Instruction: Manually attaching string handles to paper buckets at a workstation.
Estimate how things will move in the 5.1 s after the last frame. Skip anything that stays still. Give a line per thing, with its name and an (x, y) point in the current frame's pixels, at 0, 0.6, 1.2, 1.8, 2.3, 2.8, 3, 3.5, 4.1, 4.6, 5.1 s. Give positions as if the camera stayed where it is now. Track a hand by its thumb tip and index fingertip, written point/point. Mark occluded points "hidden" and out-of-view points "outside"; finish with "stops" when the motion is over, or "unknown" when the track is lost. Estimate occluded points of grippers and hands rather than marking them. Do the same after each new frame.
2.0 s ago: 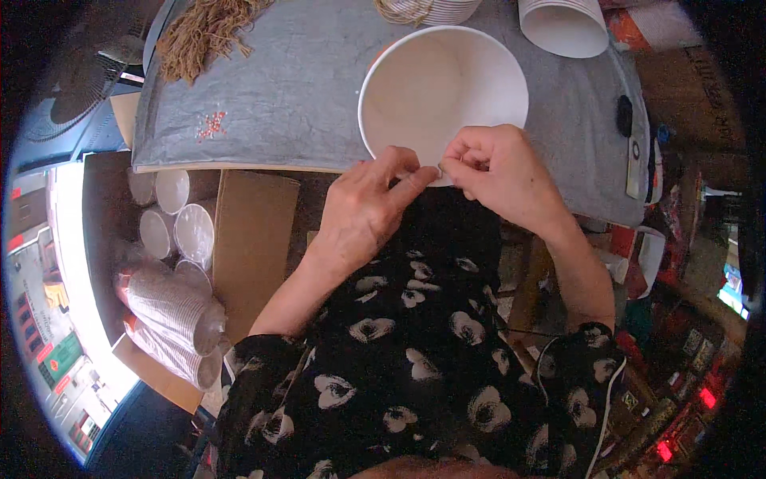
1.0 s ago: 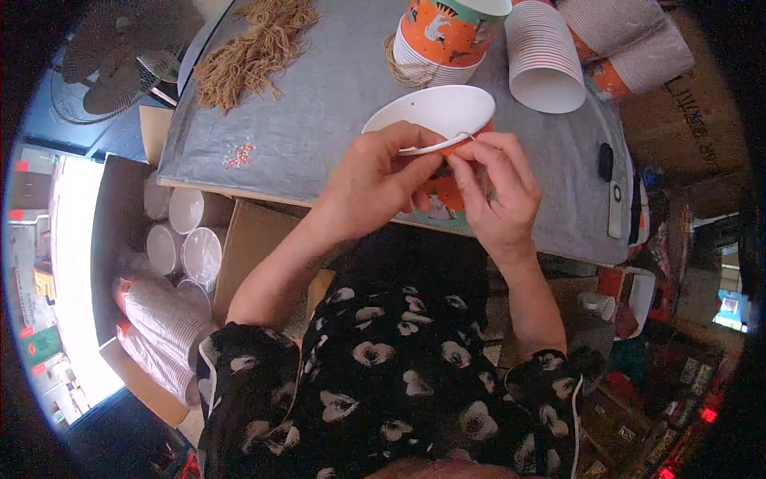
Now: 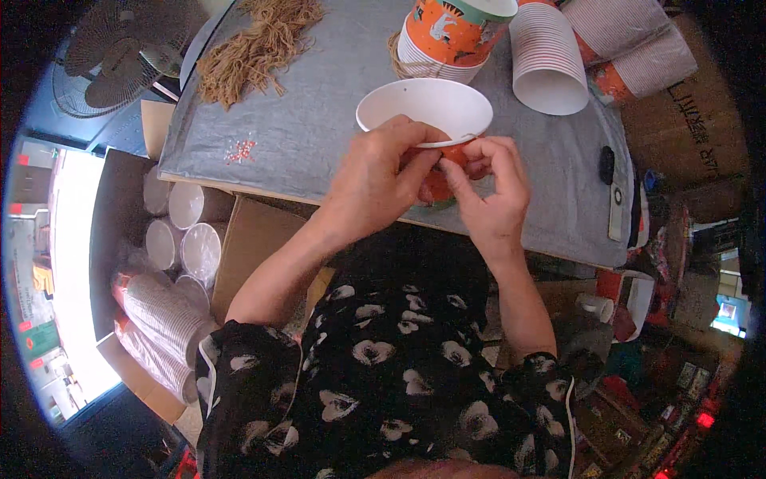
orange paper bucket with white interior: (426, 132) (423, 124) (392, 99) stops
piece of brown twine: (468, 138) (453, 149) (440, 170) (448, 195) (433, 198) (475, 170) (473, 157) (469, 156) (465, 155) (464, 157) (450, 161)
left hand: (434, 155)/(440, 145) (429, 152)/(438, 140) (401, 160)/(410, 138) (439, 195)/(442, 187) (407, 159)/(427, 144) (464, 154)/(457, 166) (467, 150)/(465, 163) (453, 154)/(461, 159) (445, 159)/(448, 156) (448, 163)/(447, 158) (438, 162)/(441, 148)
right hand: (450, 162)/(469, 151) (459, 160)/(466, 155) (475, 199)/(470, 198) (460, 200)/(448, 201) (445, 210)/(444, 206) (485, 174)/(489, 167) (495, 157)/(484, 159) (492, 148)/(478, 156) (492, 151)/(482, 148) (485, 143)/(477, 140) (462, 151)/(455, 151)

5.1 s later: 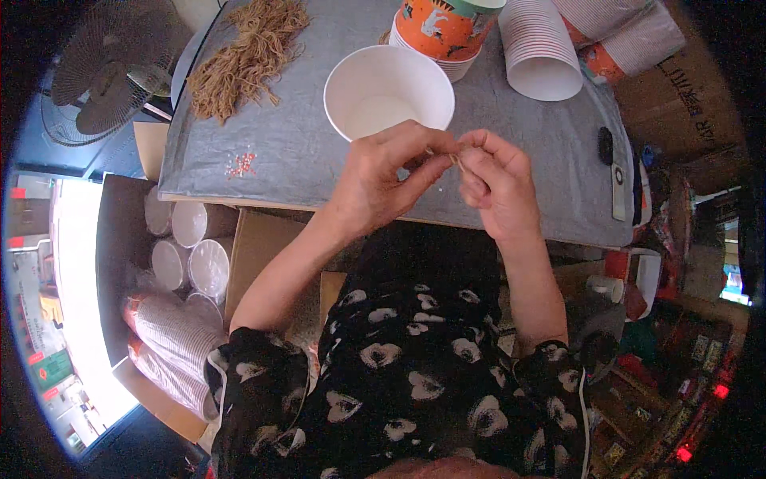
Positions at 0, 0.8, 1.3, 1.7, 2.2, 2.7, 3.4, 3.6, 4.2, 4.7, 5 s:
piece of brown twine: (456, 158) (443, 146) (448, 145) (451, 149) (444, 159) (446, 156) (445, 146) (446, 143) (444, 148) (464, 143) (461, 145)
left hand: (444, 160)/(446, 147) (434, 145)/(435, 145) (441, 151)/(442, 145) (443, 157)/(444, 149) (436, 161)/(437, 154) (435, 158)/(427, 154) (436, 149)/(438, 150) (439, 148)/(442, 161) (425, 156)/(449, 157) (458, 156)/(457, 140) (442, 148)/(440, 140)
right hand: (466, 147)/(459, 148) (448, 160)/(453, 149) (460, 152)/(453, 150) (463, 152)/(456, 150) (452, 157)/(441, 151) (459, 152)/(448, 150) (457, 146)/(452, 146) (459, 144)/(455, 142) (467, 142)/(462, 141) (477, 142)/(475, 140) (481, 155)/(480, 157)

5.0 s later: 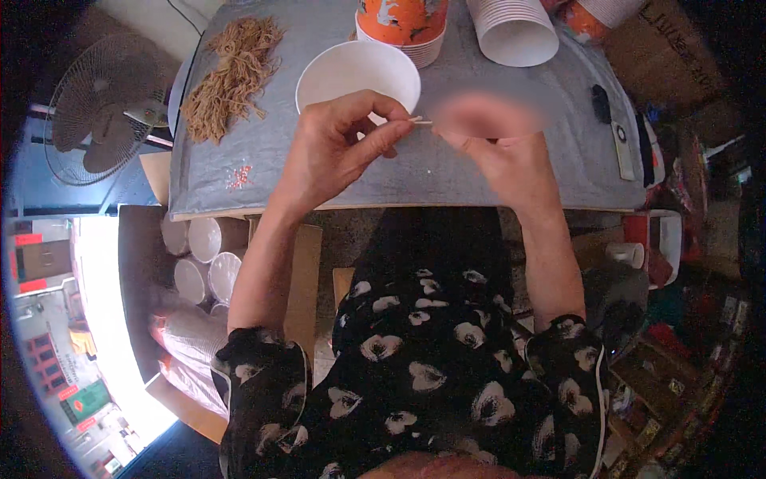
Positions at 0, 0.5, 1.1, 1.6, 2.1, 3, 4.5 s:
orange paper bucket with white interior: (359, 86) (365, 97) (368, 96) (368, 96) (368, 96) (376, 91) (376, 163)
piece of brown twine: (421, 122) (456, 124) (488, 124) (499, 129) (426, 171) (471, 35) (383, 122)
left hand: (403, 129)/(401, 122) (398, 145)/(394, 139) (482, 178)/(479, 152) (406, 177)/(403, 175) (416, 190)/(412, 183) (352, 146)/(346, 130) (350, 240)/(360, 221)
right hand: (440, 128)/(442, 130) (544, 117)/(524, 112) (528, 123)/(509, 118) (526, 137)/(517, 135) (444, 175)/(430, 159) (505, 36)/(496, 28) (394, 195)/(402, 195)

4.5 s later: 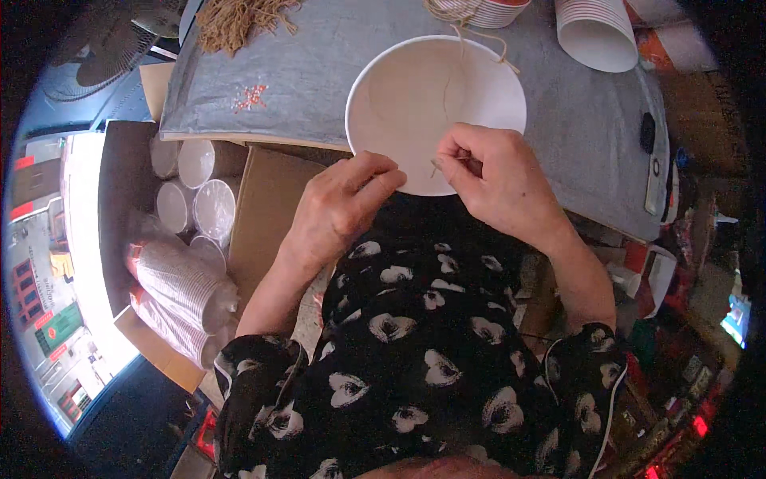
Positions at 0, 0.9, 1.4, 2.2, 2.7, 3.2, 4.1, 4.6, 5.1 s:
orange paper bucket with white interior: (434, 114) (427, 99) (428, 99) (414, 66) (436, 47) (443, 49) (461, 47) (459, 40) (462, 37)
piece of brown twine: (455, 69) (396, 111) (405, 91) (408, 67) (408, 55) (424, 66) (455, 63) (448, 61) (450, 53)
left hand: (377, 196)/(396, 176) (389, 181)/(400, 166) (389, 181)/(402, 162) (394, 143)/(408, 130) (442, 123)/(448, 112) (448, 122)/(443, 115) (457, 109)/(456, 89) (458, 99)/(456, 82) (457, 100)/(452, 83)
right hand: (445, 157)/(455, 159) (430, 145)/(438, 146) (427, 151)/(434, 152) (451, 116)/(442, 101) (456, 120)/(452, 120) (510, 131)/(511, 127) (458, 121)/(450, 121) (489, 171)/(484, 177) (453, 116)/(467, 107)

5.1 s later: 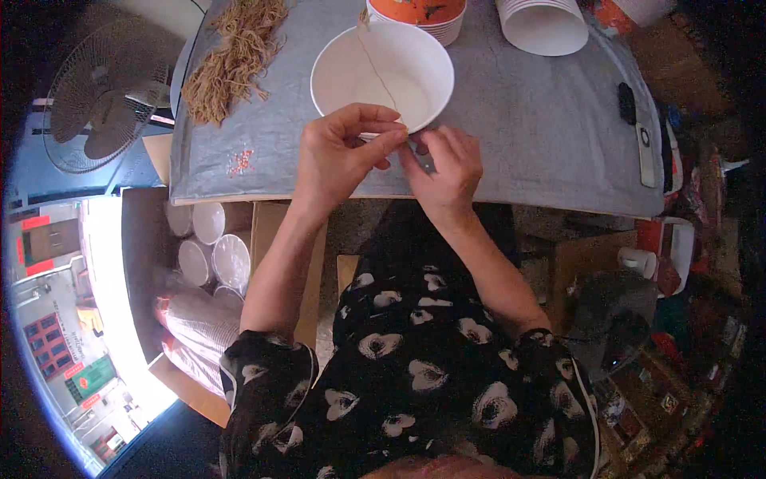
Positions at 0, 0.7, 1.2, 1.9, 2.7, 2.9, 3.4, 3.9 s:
piece of brown twine: (388, 91) (403, 139) (400, 122) (424, 88) (423, 89) (419, 101) stops
left hand: (398, 135)/(394, 119) (389, 131)/(389, 111) (388, 124)/(391, 106) (389, 138)/(416, 124) (398, 130)/(408, 136) (399, 134)/(407, 131) (403, 134)/(398, 123) (396, 138)/(390, 129)
right hand: (409, 147)/(417, 137) (443, 150)/(446, 142) (420, 162)/(419, 153) (442, 132)/(441, 133) (437, 111)/(433, 102) (424, 105)/(419, 105) (414, 111)/(415, 117) (413, 116)/(413, 120)

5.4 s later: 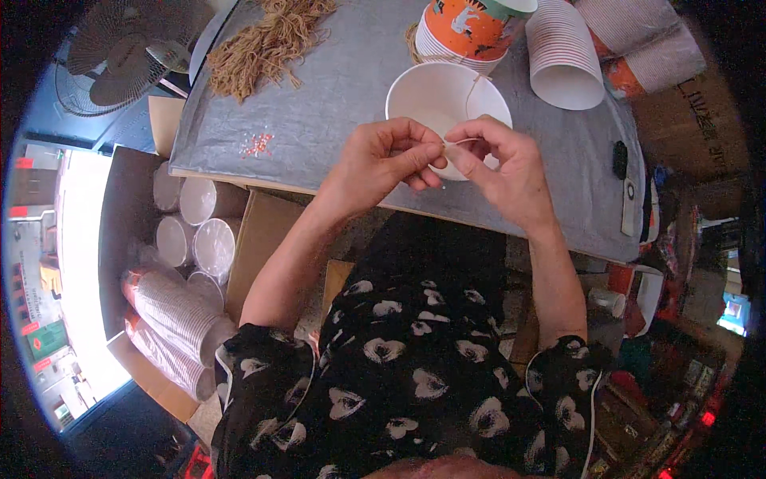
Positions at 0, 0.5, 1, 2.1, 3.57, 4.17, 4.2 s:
left hand: (435, 145)/(438, 150) (435, 148)/(440, 149) (443, 152)/(443, 154) (443, 150)/(442, 145) (449, 148)/(448, 154) stops
right hand: (457, 151)/(453, 141) (452, 150)/(452, 150) (453, 143)/(454, 143) (453, 153)/(456, 145) (481, 146)/(478, 146) stops

